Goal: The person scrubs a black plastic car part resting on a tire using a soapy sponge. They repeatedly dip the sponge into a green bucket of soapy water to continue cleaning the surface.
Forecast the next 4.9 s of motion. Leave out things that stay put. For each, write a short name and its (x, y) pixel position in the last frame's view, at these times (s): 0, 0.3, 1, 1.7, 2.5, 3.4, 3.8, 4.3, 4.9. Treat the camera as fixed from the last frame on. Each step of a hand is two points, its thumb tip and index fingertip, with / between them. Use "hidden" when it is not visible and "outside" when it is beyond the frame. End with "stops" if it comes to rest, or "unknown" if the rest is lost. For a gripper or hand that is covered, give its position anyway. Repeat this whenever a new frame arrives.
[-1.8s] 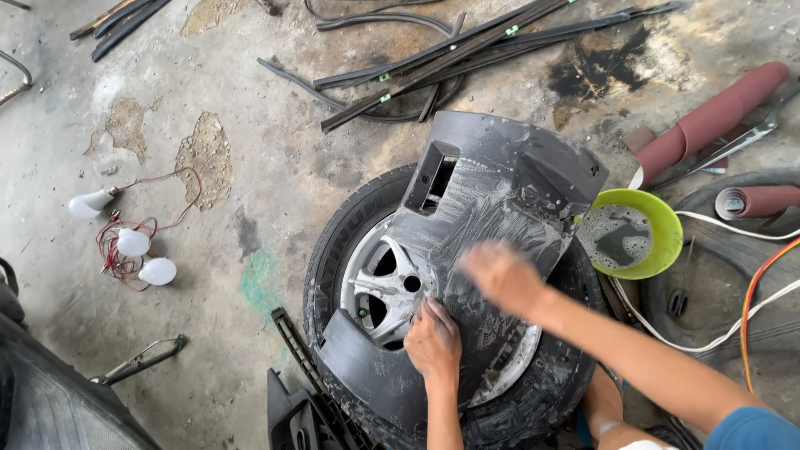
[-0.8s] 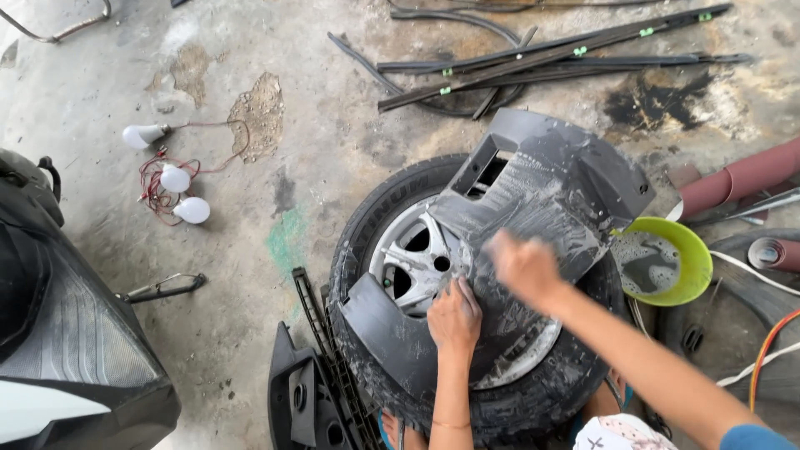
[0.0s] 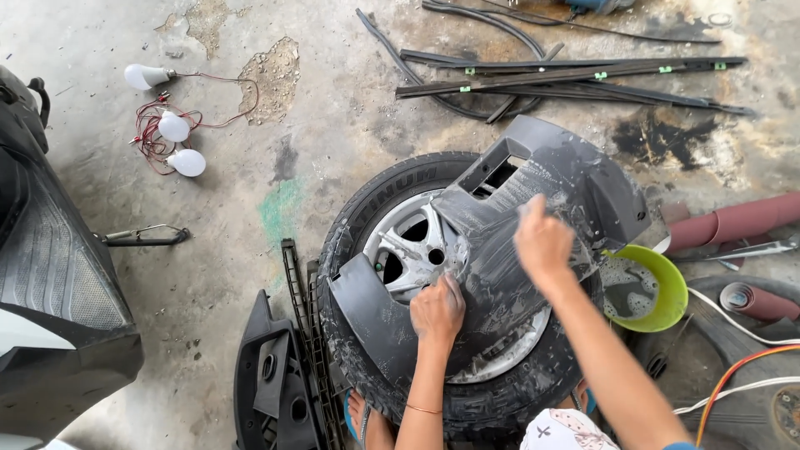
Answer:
thin dark scrubbing sponge: (532, 209) (536, 198) (480, 255) (546, 201) (563, 196) (567, 195) (570, 191) (532, 221) (516, 221)
right hand: (514, 211)/(527, 200) (513, 216)/(516, 198) (478, 259)/(475, 251) (520, 209)/(523, 209) (557, 195)/(555, 203) (558, 191)/(555, 199) (559, 187)/(559, 202) (526, 213)/(524, 249) (506, 214)/(510, 248)

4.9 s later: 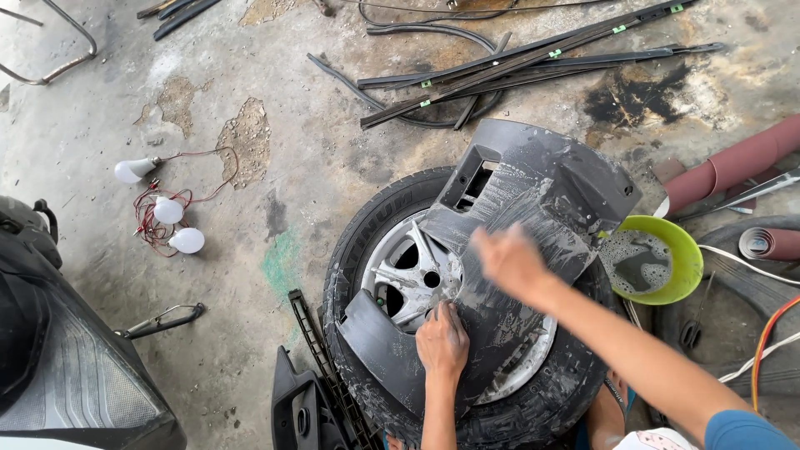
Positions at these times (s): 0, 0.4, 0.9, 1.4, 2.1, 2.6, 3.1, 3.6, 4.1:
thin dark scrubbing sponge: (488, 240) (477, 249) (504, 214) (535, 204) (503, 287) (564, 209) stops
left hand: (449, 307)/(450, 310) (449, 306)/(450, 309) (451, 307)/(451, 307) (452, 306)/(452, 307) (454, 308)/(454, 311) (552, 280)/(523, 243) (504, 294)/(478, 265) (538, 260)/(509, 235) (510, 283)/(486, 259)
right hand: (477, 234)/(488, 268) (467, 248)/(479, 276) (490, 208)/(504, 240) (523, 197)/(526, 244) (494, 283)/(495, 289) (568, 212)/(569, 216) stops

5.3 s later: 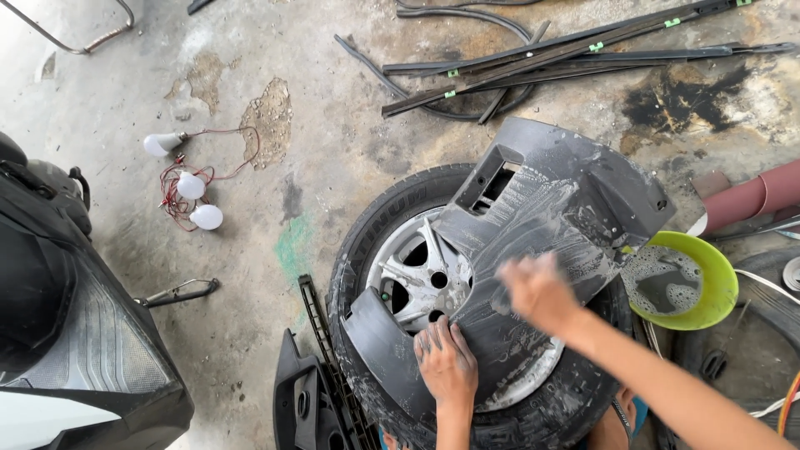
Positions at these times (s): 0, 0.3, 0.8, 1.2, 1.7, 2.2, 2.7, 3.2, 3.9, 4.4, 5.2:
black plastic car panel: (515, 260) (512, 260) (506, 263) (506, 266) (505, 270) (500, 269) (505, 267) (502, 269) (505, 272) (509, 272) (514, 264)
thin dark scrubbing sponge: (515, 270) (490, 297) (558, 210) (531, 214) (488, 292) (539, 213) (521, 219) (467, 295) (549, 217) (571, 210) (574, 213)
left hand: (452, 327)/(443, 316) (448, 325)/(442, 317) (442, 321)/(446, 329) (441, 320)/(446, 327) (441, 320)/(444, 324) (439, 320)/(442, 326) (440, 319)/(444, 326) (439, 323)/(441, 328) (441, 322)/(444, 331) (477, 321)/(463, 289) (511, 295)/(495, 263)
right hand: (503, 266)/(510, 302) (487, 299)/(476, 303) (547, 213)/(548, 214) (524, 217)/(518, 244) (479, 295)/(482, 305) (530, 202)/(525, 247) (517, 208)/(503, 253) (472, 304)/(455, 295) (541, 215)/(530, 244) (578, 208)/(581, 215) (584, 209)/(589, 212)

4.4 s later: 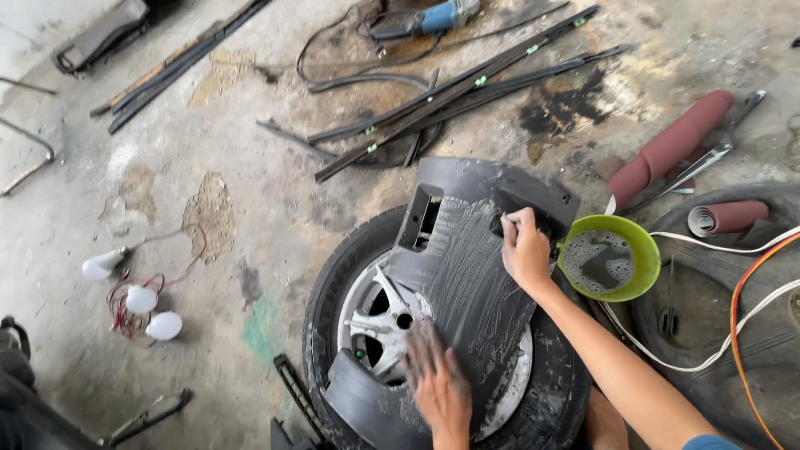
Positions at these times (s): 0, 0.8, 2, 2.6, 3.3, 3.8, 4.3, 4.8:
thin dark scrubbing sponge: (500, 225) (505, 226) (433, 315) (454, 249) (453, 288) (614, 243) (586, 265) (464, 250)
left hand: (450, 351)/(427, 325) (473, 317)/(451, 291) (414, 359)/(424, 372) (414, 361)/(425, 378) (413, 360)/(425, 380) (420, 347)/(430, 359) (438, 332)/(439, 336) (434, 344)/(438, 351)
right hand: (505, 221)/(510, 227) (511, 221)/(517, 222) (428, 320)/(424, 330) (445, 249)/(448, 259) (447, 292)/(450, 291) (610, 228)/(623, 236) (583, 246)/(581, 242) (462, 247)/(459, 262)

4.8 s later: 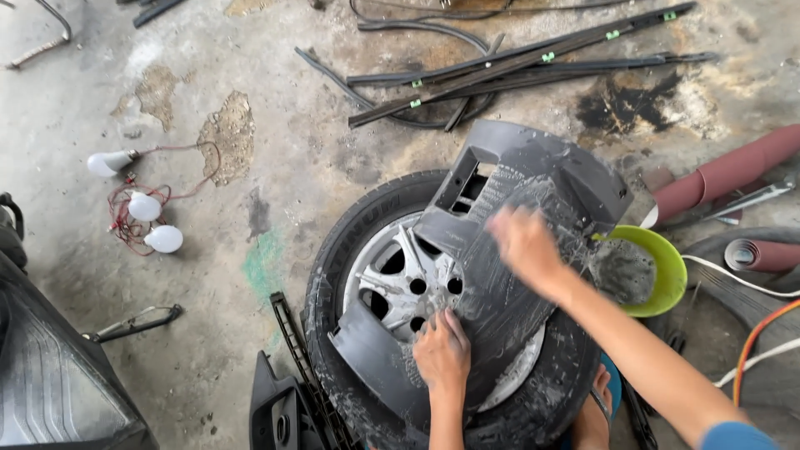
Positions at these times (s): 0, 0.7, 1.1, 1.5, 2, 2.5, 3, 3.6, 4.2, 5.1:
black plastic car panel: (490, 260) (487, 266) (480, 266) (476, 269) (479, 268) (480, 269) (486, 274) (484, 262) stops
thin dark scrubbing sponge: (504, 224) (515, 207) (508, 206) (474, 257) (480, 261) (506, 223) (476, 306) (482, 337) (574, 241) (490, 297)
left hand: (447, 311)/(448, 318) (446, 313)/(447, 324) (444, 314)/(447, 332) (444, 314)/(447, 331) (446, 312)/(449, 331) (446, 312)/(451, 332) (445, 309)/(452, 331) (433, 308)/(433, 336) (437, 310)/(439, 319) (437, 309)/(440, 331)
right hand: (503, 221)/(495, 235) (503, 205)/(505, 216) (499, 202)/(502, 222) (479, 255)/(470, 258) (471, 263)/(473, 273) (498, 223)/(501, 241) (464, 313)/(464, 311) (488, 349)/(474, 343) (566, 247)/(564, 246) (491, 309)/(480, 312)

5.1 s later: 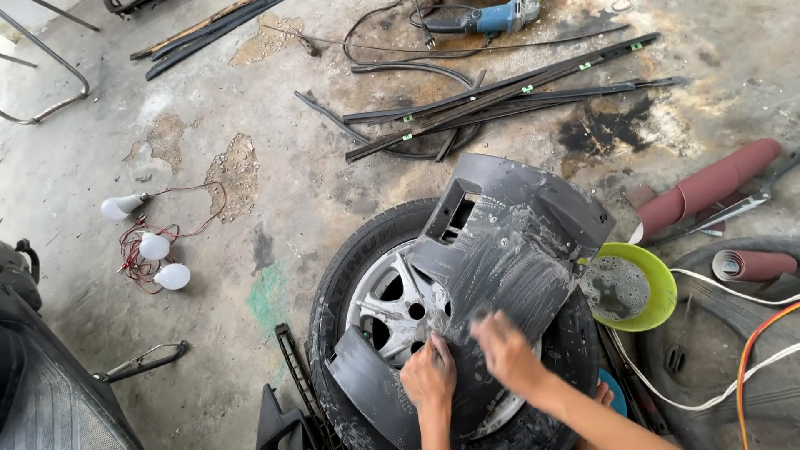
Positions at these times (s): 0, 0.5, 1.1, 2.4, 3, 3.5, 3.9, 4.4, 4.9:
black plastic car panel: (478, 289) (480, 289) (480, 291) (477, 304) (444, 326) (443, 358) (432, 359) (429, 356) (427, 344)
thin dark scrubbing sponge: (482, 321) (495, 281) (483, 245) (472, 235) (523, 247) (511, 306) (488, 307) (485, 322) (437, 326)
left hand: (434, 335)/(440, 358) (431, 335)/(438, 358) (429, 336)/(439, 362) (466, 288)/(462, 314) (428, 323)/(426, 343) (405, 363)/(412, 374) (411, 368)/(410, 378) (390, 370)/(400, 381) (386, 384)/(399, 393)
right hand: (485, 332)/(474, 336) (494, 284)/(487, 302) (489, 247)/(479, 265) (487, 256)/(486, 247) (513, 234)/(513, 226) (495, 298)/(498, 287) (482, 294)/(484, 286) (481, 321)/(485, 314) (431, 334)/(430, 337)

